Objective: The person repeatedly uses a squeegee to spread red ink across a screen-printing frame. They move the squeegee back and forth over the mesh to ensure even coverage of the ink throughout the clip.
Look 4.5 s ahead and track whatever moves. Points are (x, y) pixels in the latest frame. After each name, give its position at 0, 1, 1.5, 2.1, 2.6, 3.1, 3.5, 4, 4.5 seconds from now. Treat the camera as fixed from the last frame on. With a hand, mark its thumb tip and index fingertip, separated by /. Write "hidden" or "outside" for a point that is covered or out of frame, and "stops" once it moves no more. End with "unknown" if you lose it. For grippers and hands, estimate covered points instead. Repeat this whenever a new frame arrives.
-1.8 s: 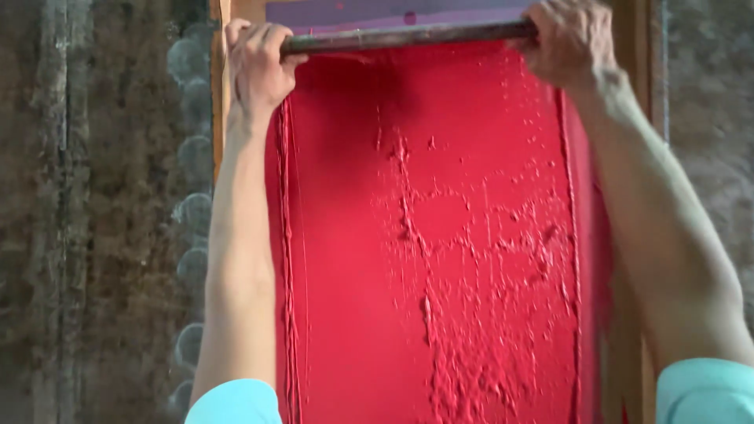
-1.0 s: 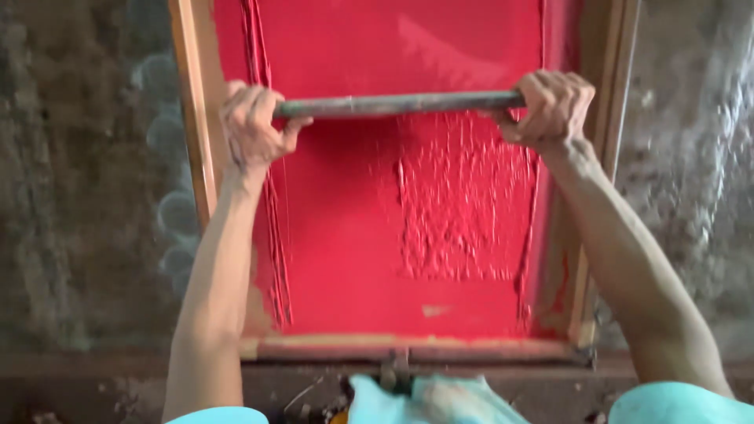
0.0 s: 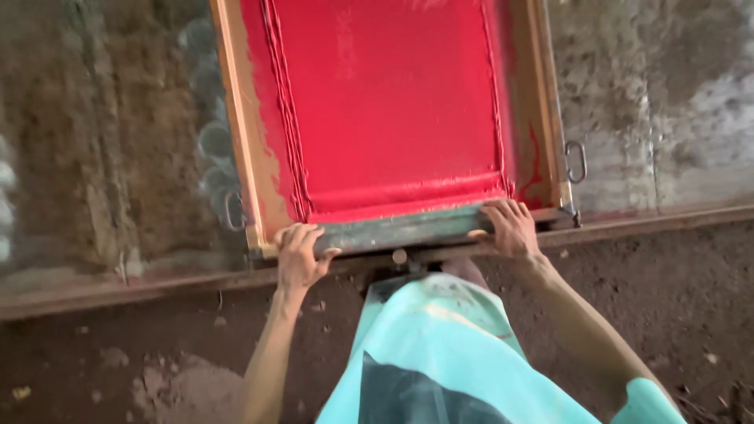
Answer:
long gray-green wooden squeegee: (398, 230) (392, 226) (300, 255) (314, 229) (423, 227) (405, 222) (409, 219) (415, 218) (414, 200)
wooden screen-printing frame with red ink: (383, 82) (364, 59) (300, 53) (351, 61) (404, 98) (380, 79) (383, 68) (395, 94) (395, 94)
right hand: (473, 234)/(485, 209) (603, 131)/(583, 138) (525, 189)/(506, 191) (628, 216)/(591, 194) (669, 144)/(637, 143) (587, 144)/(574, 144) (576, 144)/(587, 135) (510, 232)/(508, 208) (500, 191)/(504, 182)

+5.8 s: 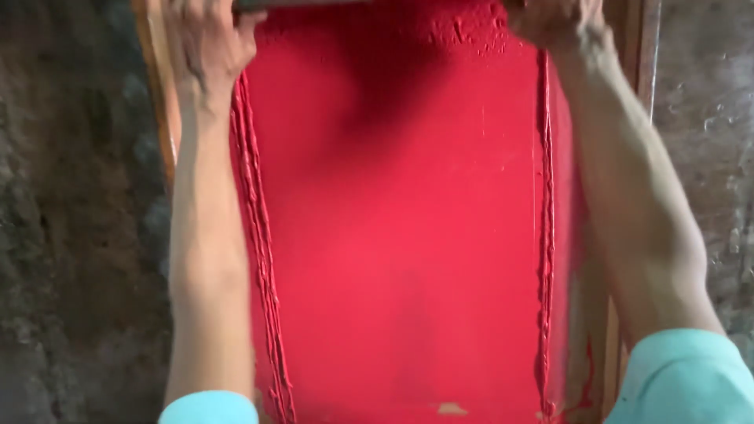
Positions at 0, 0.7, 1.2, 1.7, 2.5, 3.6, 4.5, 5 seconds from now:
long gray-green wooden squeegee: (371, 2) (414, 378) outside (398, 77) (409, 392) outside (411, 394) (409, 399)
wooden screen-printing frame with red ink: (401, 200) (401, 200) (401, 200) (401, 200) (401, 200) (388, 170) (398, 170) (387, 173)
right hand: (516, 23)/(535, 22) (522, 384)/(529, 370) unknown

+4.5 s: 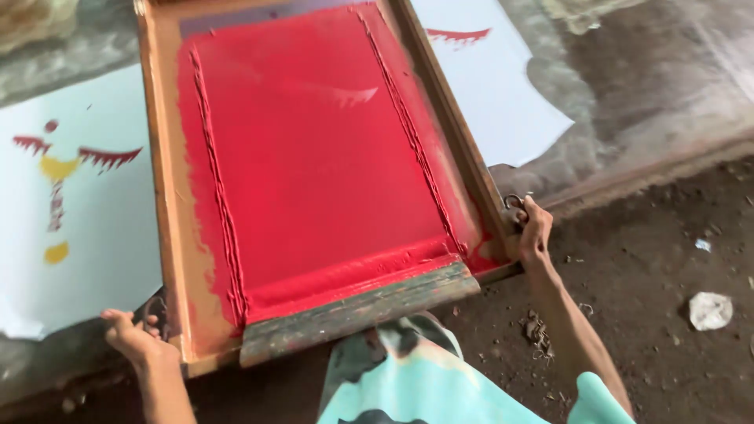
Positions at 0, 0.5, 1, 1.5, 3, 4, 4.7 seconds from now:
long gray-green wooden squeegee: (359, 314) (357, 314) (378, 306) (367, 304) (358, 282) (283, 36) (336, 213)
wooden screen-printing frame with red ink: (324, 171) (314, 171) (353, 169) (334, 178) (343, 195) stops
left hand: (99, 314)/(128, 315) (88, 311)/(118, 310) (88, 301)/(109, 308) (152, 313)/(136, 317) (278, 309)/(268, 304) (215, 61)/(206, 54) (249, 231)/(243, 222)
right hand: (530, 198)/(514, 204) (527, 202)/(524, 211) (578, 181)/(566, 179) (518, 208)/(515, 202) (443, 261)/(440, 252) (353, 37)/(361, 31) (409, 194)/(412, 183)

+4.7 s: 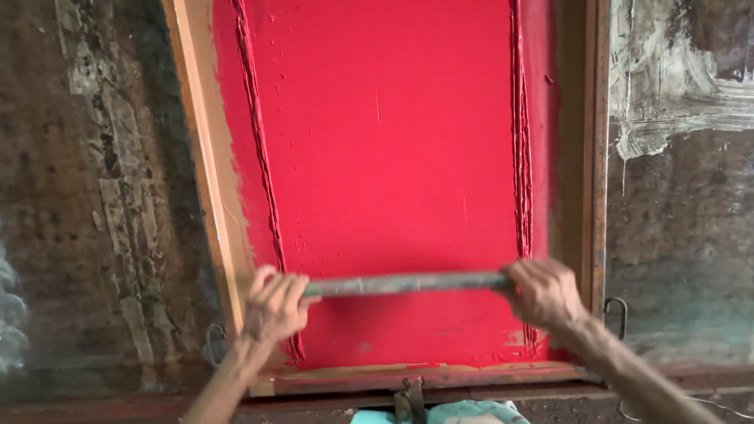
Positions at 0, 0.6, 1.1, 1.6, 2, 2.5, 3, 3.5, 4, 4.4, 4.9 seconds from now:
long gray-green wooden squeegee: (408, 284) (399, 193) (391, 110) (422, 362) (425, 405) (424, 378) (416, 366) (422, 373) (412, 380) (408, 398) (440, 372)
wooden screen-printing frame with red ink: (395, 153) (395, 153) (395, 153) (395, 153) (395, 153) (388, 129) (385, 112) (382, 132) (384, 128) (416, 174) (442, 172)

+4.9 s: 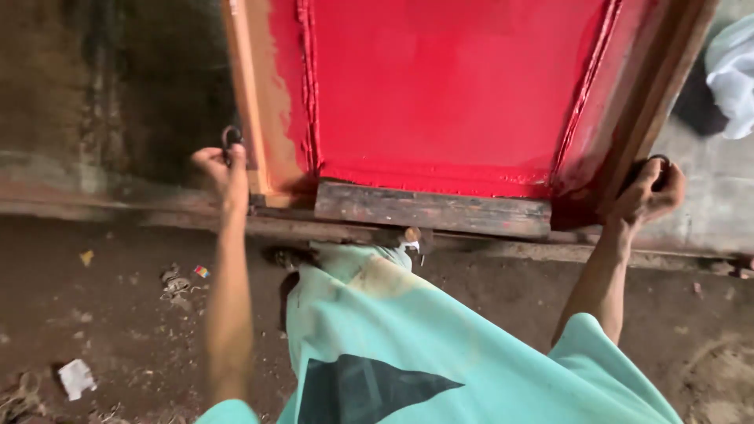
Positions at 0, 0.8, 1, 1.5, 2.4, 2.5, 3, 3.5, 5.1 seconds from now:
long gray-green wooden squeegee: (432, 210) (427, 211) (420, 218) (420, 218) (421, 193) (422, 190) (420, 0) outside outside
wooden screen-printing frame with red ink: (454, 82) (441, 52) (441, 50) (427, 55) stops
left hand: (224, 146)/(214, 151) (273, 204)/(242, 188) (272, 211)/(243, 198) (281, 212)/(258, 196) (335, 193)/(329, 182) (334, 181)/(330, 172) outside outside outside
right hand: (654, 159)/(644, 161) (617, 160)/(618, 162) (598, 181)/(621, 177) (550, 228)/(583, 208) (511, 202)/(514, 195) (512, 191)/(514, 186) (513, 6)/(523, 8) outside outside

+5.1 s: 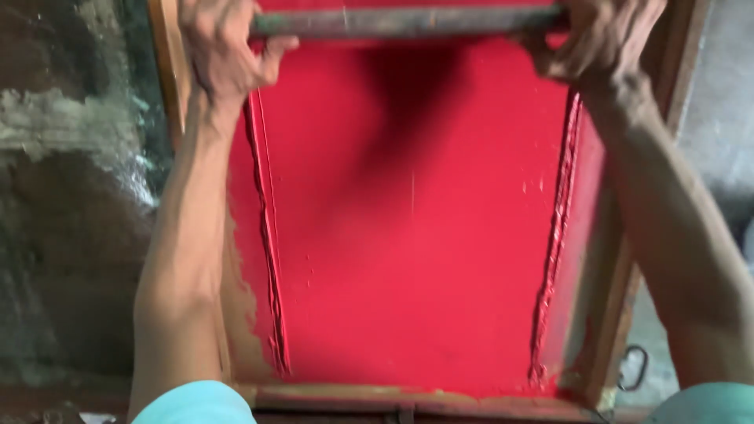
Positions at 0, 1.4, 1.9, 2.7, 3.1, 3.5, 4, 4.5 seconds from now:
long gray-green wooden squeegee: (410, 22) (416, 393) (405, 382) (406, 380) (413, 378) (443, 383) (416, 383) (416, 370)
wooden screen-printing frame with red ink: (418, 171) (416, 214) (416, 207) (406, 209) (414, 229) (442, 275) (426, 287) (425, 264)
left hand: (294, 52)/(252, 37) (239, 350)/(230, 340) (101, 326)/(136, 308) (131, 316)/(157, 302) (139, 318)/(165, 304) (158, 317)/(178, 309) (170, 332)/(158, 328) (190, 325)/(189, 317)
right hand: (534, 48)/(575, 43) (586, 387)/(609, 386) (671, 348)/(642, 331) (664, 355)/(642, 338) (677, 359)/(657, 353) outside/(741, 346) (669, 361)/(665, 346) (627, 349)/(647, 344)

